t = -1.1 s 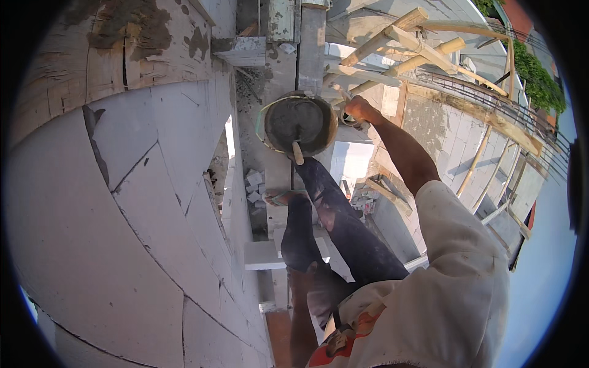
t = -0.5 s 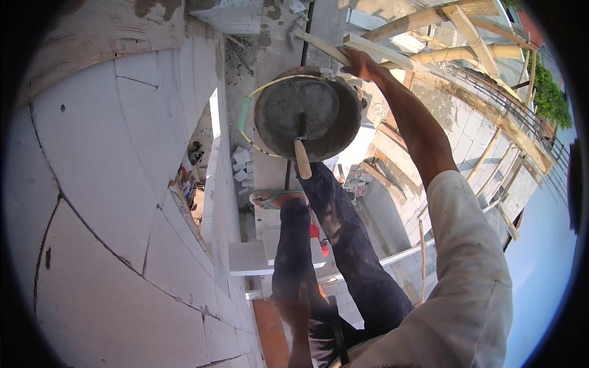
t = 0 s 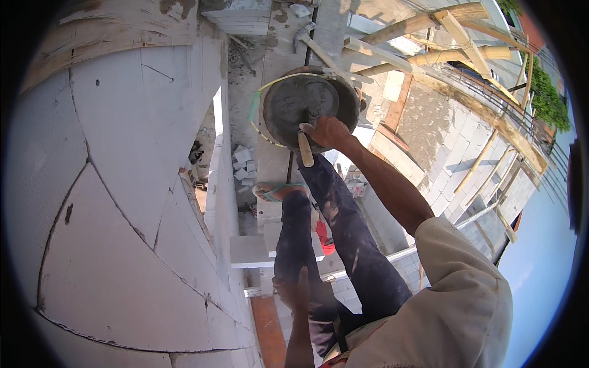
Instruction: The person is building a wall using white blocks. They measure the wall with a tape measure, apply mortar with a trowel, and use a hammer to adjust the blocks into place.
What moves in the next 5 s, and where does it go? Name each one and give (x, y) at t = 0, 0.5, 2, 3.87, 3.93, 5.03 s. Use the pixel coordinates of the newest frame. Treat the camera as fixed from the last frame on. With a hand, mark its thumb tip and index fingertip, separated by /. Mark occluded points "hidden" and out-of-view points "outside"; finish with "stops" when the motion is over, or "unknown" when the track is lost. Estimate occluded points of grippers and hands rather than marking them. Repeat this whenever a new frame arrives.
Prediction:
mortar trowel with wooden handle: (304, 134) (322, 125) outside outside outside (326, 95)
left hand: (305, 269)/(274, 278) (302, 268)/(271, 277) (305, 284)/(301, 280) (287, 288)/(287, 284) (285, 285)/(287, 281) (307, 285)/(272, 289)
right hand: (305, 126)/(319, 128) (326, 142)/(336, 143) outside outside outside (329, 114)/(330, 113)

